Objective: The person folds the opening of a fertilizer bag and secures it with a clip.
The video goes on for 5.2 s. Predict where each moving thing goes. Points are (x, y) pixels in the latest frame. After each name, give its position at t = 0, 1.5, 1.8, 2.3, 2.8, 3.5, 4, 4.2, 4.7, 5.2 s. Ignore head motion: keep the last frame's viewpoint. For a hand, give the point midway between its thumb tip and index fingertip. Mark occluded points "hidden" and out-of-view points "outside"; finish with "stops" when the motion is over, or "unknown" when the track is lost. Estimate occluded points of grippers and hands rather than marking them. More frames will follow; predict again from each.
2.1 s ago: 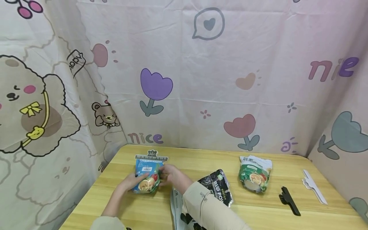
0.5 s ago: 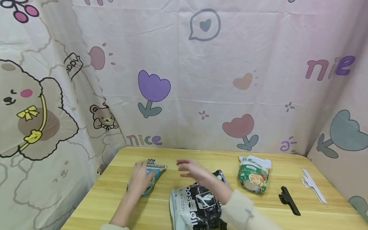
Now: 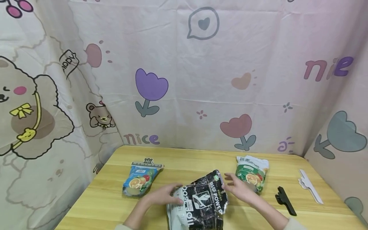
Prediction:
black and white Bud Power bag: (198, 204) (204, 196) (207, 191) (208, 182) stops
left hand: (179, 194) (183, 198) (187, 200) (193, 191) (194, 187) (194, 174) (192, 172) stops
right hand: (220, 182) (217, 178) (211, 166) (206, 159) (205, 162) (216, 161) (228, 173) stops

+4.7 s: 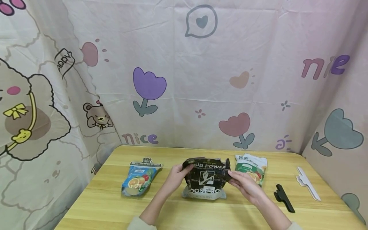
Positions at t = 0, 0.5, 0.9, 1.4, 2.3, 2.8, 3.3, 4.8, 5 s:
black and white Bud Power bag: (206, 180) (206, 179) (206, 178) (205, 177) (204, 181) (205, 185) (204, 186) stops
left hand: (189, 172) (189, 171) (189, 170) (188, 169) (186, 163) (197, 177) (197, 180) stops
right hand: (226, 173) (225, 174) (226, 174) (226, 174) (209, 176) (205, 178) (202, 180) stops

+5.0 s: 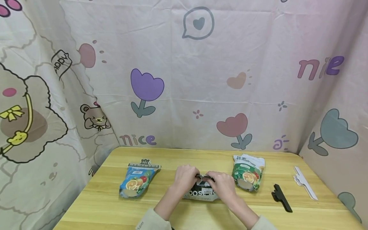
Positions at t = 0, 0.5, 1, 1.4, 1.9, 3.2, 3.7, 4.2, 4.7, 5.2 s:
left hand: (196, 181) (195, 181) (185, 178) (185, 177) (189, 178) (196, 175) (192, 176) (189, 175) (188, 176) (193, 182)
right hand: (201, 181) (201, 181) (212, 178) (214, 179) (211, 179) (207, 177) (210, 176) (214, 177) (215, 177) (204, 182)

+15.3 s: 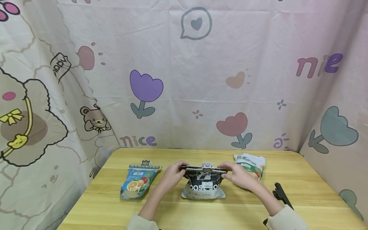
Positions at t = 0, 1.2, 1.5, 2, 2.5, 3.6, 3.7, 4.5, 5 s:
white piano-key bag clip: (206, 169) (205, 163) (204, 161) (202, 161) (201, 162) stops
left hand: (183, 170) (189, 181) (188, 180) (184, 178) (184, 179) (183, 180) (184, 180) (196, 170) (224, 168)
right hand: (215, 172) (217, 166) (217, 167) (213, 171) (212, 173) (212, 176) (212, 176) (223, 173) (255, 149)

